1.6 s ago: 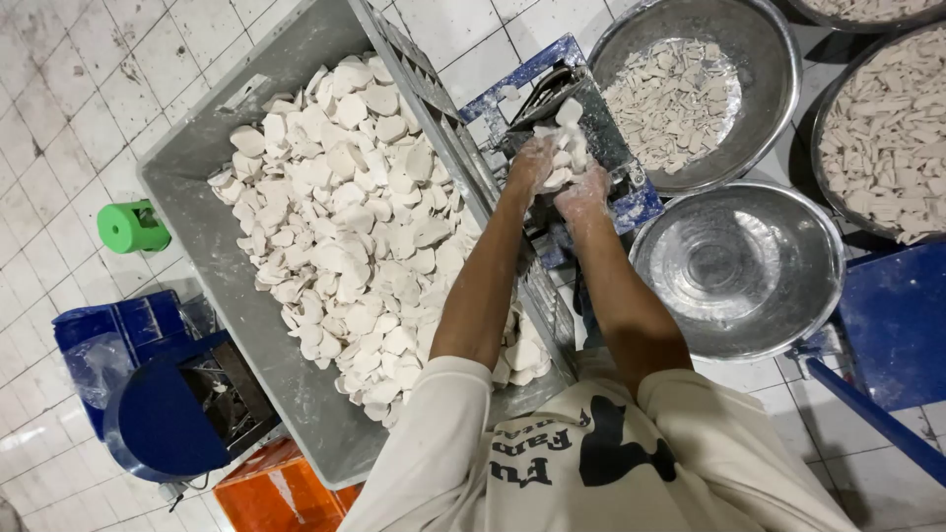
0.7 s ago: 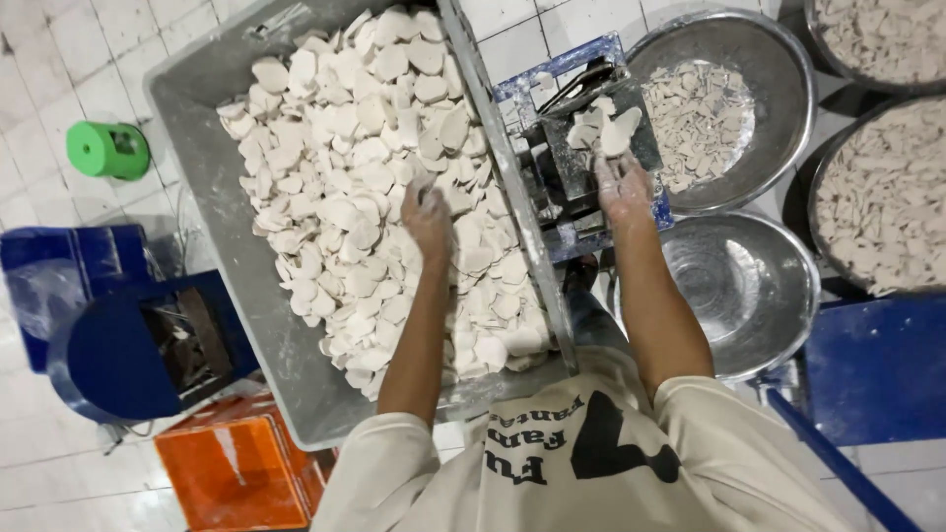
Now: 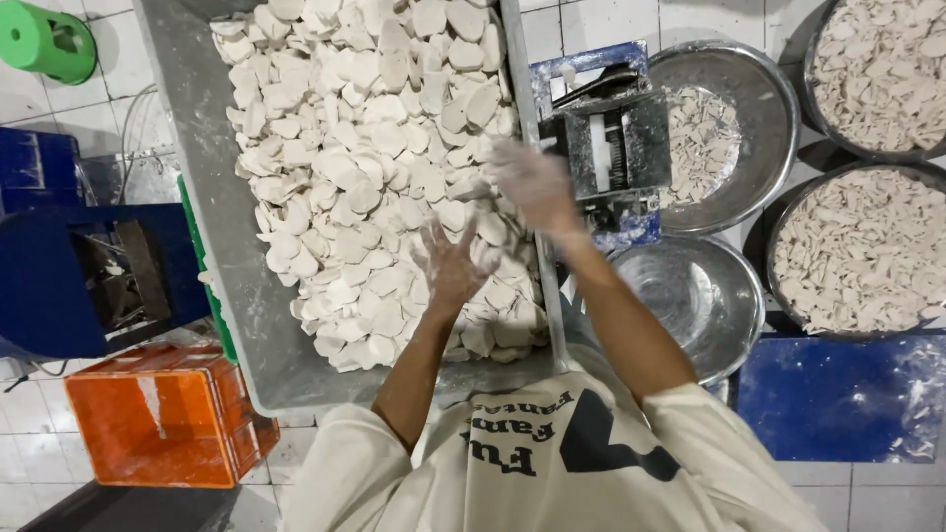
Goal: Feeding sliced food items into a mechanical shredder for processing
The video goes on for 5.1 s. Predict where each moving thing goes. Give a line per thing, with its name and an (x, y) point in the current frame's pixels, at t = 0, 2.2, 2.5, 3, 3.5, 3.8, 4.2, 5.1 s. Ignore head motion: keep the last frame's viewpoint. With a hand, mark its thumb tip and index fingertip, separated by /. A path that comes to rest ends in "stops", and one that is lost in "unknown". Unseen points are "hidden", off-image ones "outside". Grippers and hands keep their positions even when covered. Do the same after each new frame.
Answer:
handful of white slices: hidden (561, 190) (620, 162) (616, 167) (621, 164) (619, 148) (624, 157) hidden
left hand: (500, 260)/(476, 214) (568, 198)/(546, 147) (630, 172)/(625, 126) (628, 187)/(640, 138) (610, 161)/(594, 163) (606, 159)/(586, 161) (621, 148)/(613, 144) (495, 333)/(499, 278)
right hand: (493, 176)/(494, 144) (690, 107)/(697, 54) (649, 143)/(650, 132) (632, 161)/(618, 163) (641, 164)/(623, 165) (649, 164)/(625, 167) (657, 161)/(623, 165) (497, 284)/(487, 266)

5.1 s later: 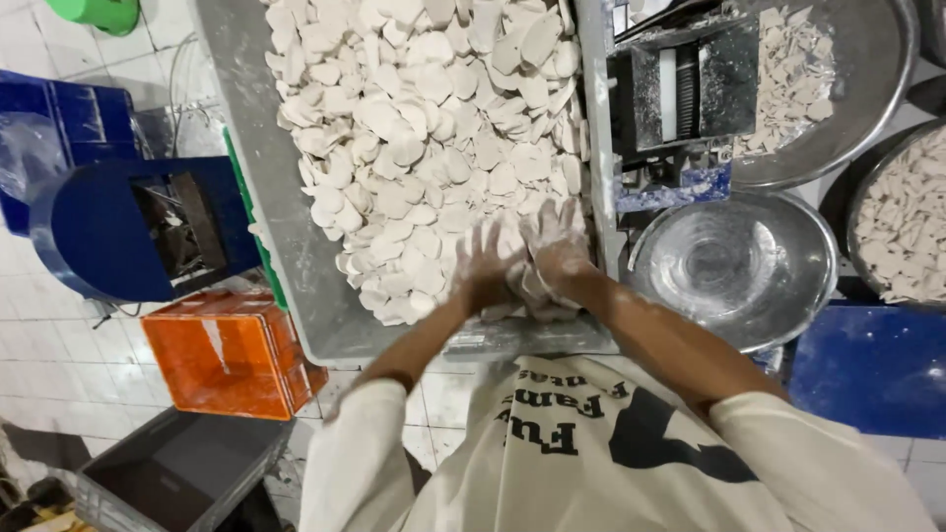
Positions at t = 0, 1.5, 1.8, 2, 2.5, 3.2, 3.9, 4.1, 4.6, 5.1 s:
handful of white slices: hidden (583, 165) (704, 125) (678, 137) (690, 122) hidden hidden hidden hidden hidden
small handful of white slices: hidden hidden hidden hidden hidden hidden hidden hidden (589, 213) (722, 89)
left hand: (526, 299)/(534, 241) (595, 182)/(591, 155) (705, 135)/(694, 110) (686, 131)/(671, 98) (695, 90)/(668, 81) (549, 116)/(542, 77) (493, 296)/(512, 250) (481, 281)/(505, 250) (474, 286)/(503, 265) (479, 259)/(478, 216)
right hand: (531, 247)/(521, 228) (767, 48)/(789, 10) (777, 110)/(729, 125) (733, 111)/(716, 147) (713, 113)/(700, 133) (662, 120)/(666, 121) (526, 281)/(513, 244) (517, 287)/(522, 273) (569, 236)/(575, 214) (703, 135)/(733, 74)

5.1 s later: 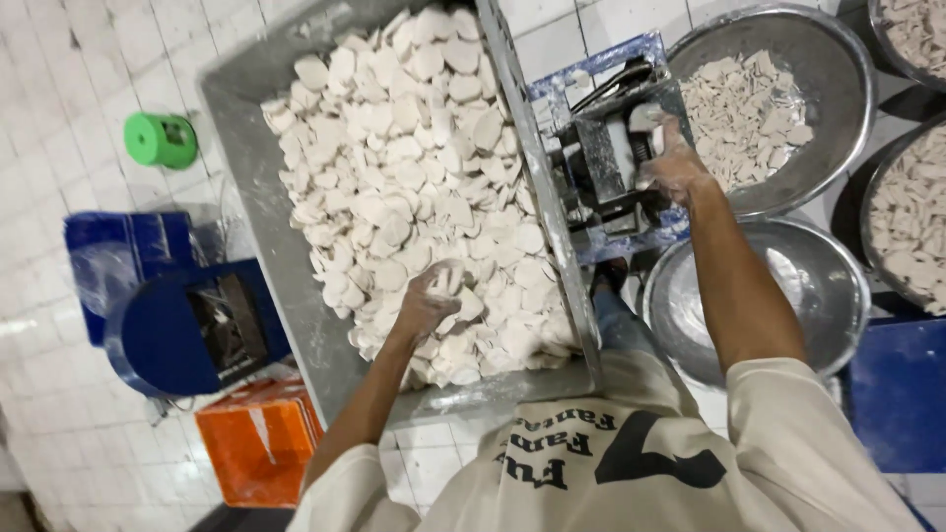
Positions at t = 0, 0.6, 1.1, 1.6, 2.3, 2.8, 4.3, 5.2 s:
handful of white slices: (448, 288) (638, 153) (637, 151) (636, 143) hidden hidden hidden hidden
handful of white slices: hidden hidden hidden hidden hidden hidden (546, 196) (626, 144)
left hand: (464, 312)/(458, 274) (639, 177)/(643, 116) (644, 140)/(622, 134) (638, 119)/(642, 111) (516, 352)/(509, 294) (495, 329)/(510, 295) (573, 200)/(545, 144) (616, 125)/(619, 126)
right hand: (640, 171)/(654, 116) (654, 138)/(646, 135) (666, 136)/(654, 139) (657, 141)/(643, 145) (510, 290)/(511, 284) (507, 283)/(498, 268) (586, 155)/(552, 145) (636, 143)/(628, 150)

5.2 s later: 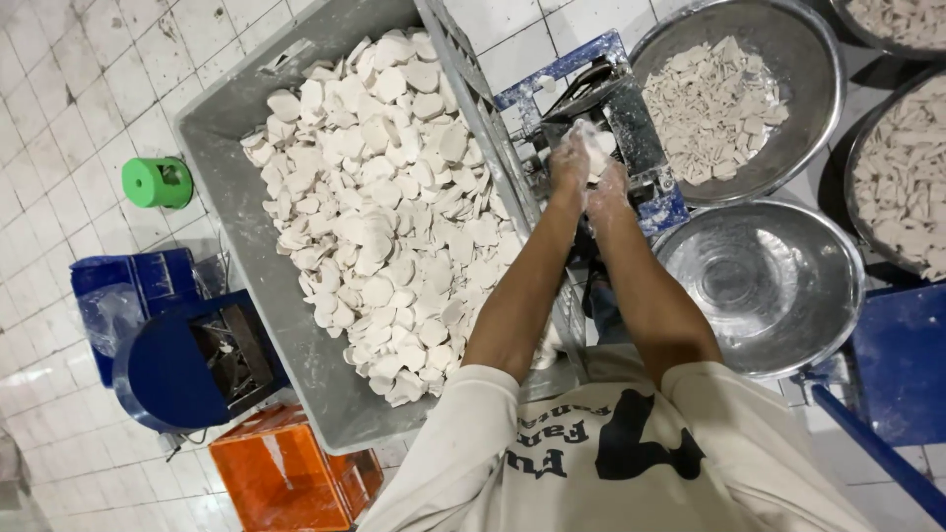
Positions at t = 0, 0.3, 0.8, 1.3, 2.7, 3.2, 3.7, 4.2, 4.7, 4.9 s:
small handful of white slices: hidden hidden hidden (526, 326) (594, 141) (604, 136) hidden hidden hidden hidden
handful of white slices: hidden hidden hidden hidden (402, 324) (517, 222) (602, 159) (613, 156) (602, 157) (604, 154)
left hand: (577, 135)/(583, 136) (567, 149)/(554, 132) (536, 335)/(507, 276) (499, 340)/(508, 303) (418, 317)/(415, 298) (506, 200)/(531, 183) (615, 129)/(605, 134) (602, 128)/(590, 156) (581, 136)/(593, 148) (587, 131)/(594, 137)
right hand: (606, 148)/(600, 155) (606, 151)/(598, 156) (523, 264)/(533, 266) (530, 348)/(533, 341) (606, 138)/(605, 118) (602, 139)/(602, 124) (621, 121)/(623, 143) (632, 135)/(625, 158) (633, 139)/(616, 158) (638, 144)/(617, 161)

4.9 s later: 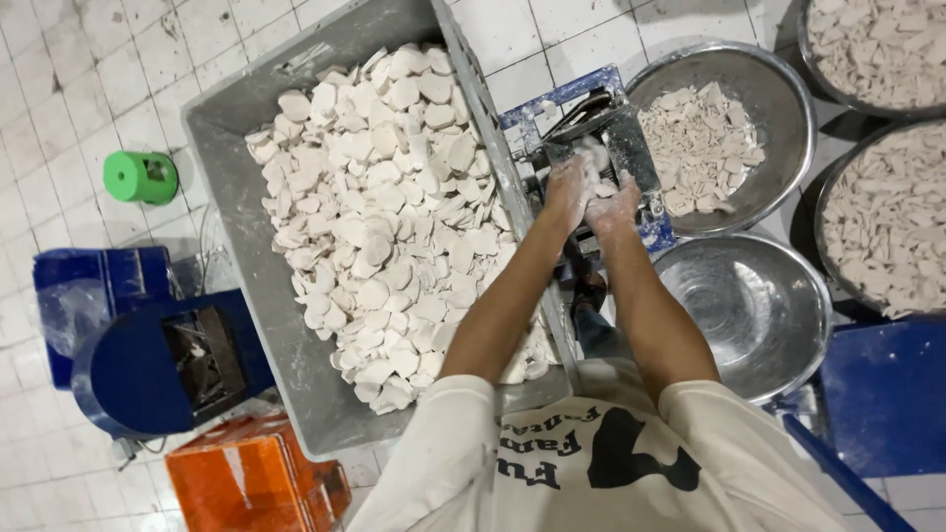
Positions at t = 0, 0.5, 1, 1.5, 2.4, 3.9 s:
small handful of white slices: hidden hidden hidden (486, 337) (578, 156) hidden
handful of white slices: hidden hidden hidden hidden (380, 298) (574, 187)
left hand: (584, 151)/(590, 158) (501, 311)/(489, 265) (444, 372)/(452, 320) (432, 369)/(455, 337) (409, 287)/(403, 263) (583, 167)/(573, 157)
right hand: (631, 167)/(611, 182) (489, 309)/(488, 296) (483, 355)/(487, 362) (481, 343)/(489, 331) (587, 141)/(598, 124) (597, 167)/(593, 169)

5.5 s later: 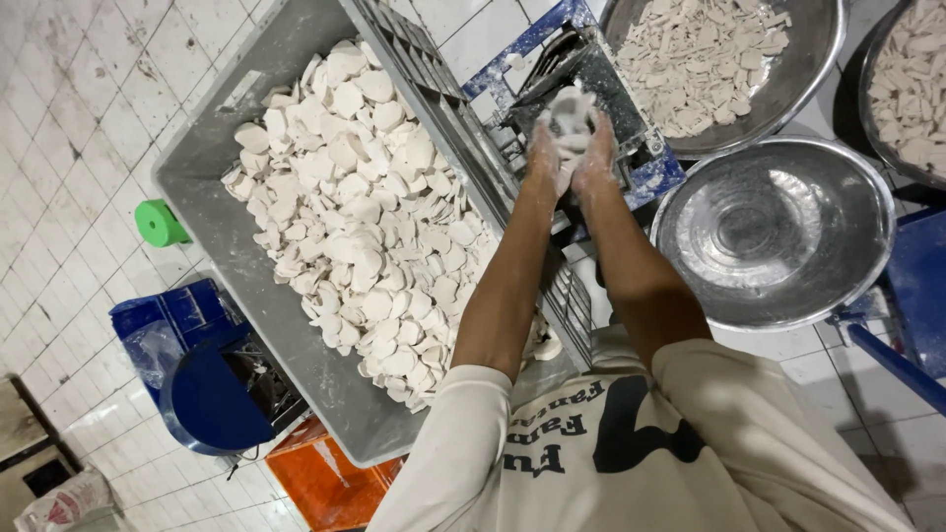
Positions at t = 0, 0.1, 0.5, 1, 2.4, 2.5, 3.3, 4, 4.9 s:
handful of white slices: hidden hidden hidden hidden (437, 253) (512, 184) (567, 117) (568, 122) hidden
left hand: (545, 103)/(554, 120) (557, 89)/(571, 107) (451, 234)/(414, 224) (507, 339)/(488, 286) (427, 269)/(435, 221) (501, 193)/(505, 159) (585, 109)/(570, 98) (533, 94)/(539, 114) (528, 297)/(502, 277)
right hand: (601, 116)/(598, 121) (605, 117)/(599, 125) (532, 154)/(534, 155) (439, 224)/(422, 204) (550, 129)/(566, 93) (570, 106)/(569, 91) (588, 106)/(570, 100) (591, 103)/(577, 106) (444, 213)/(446, 204)

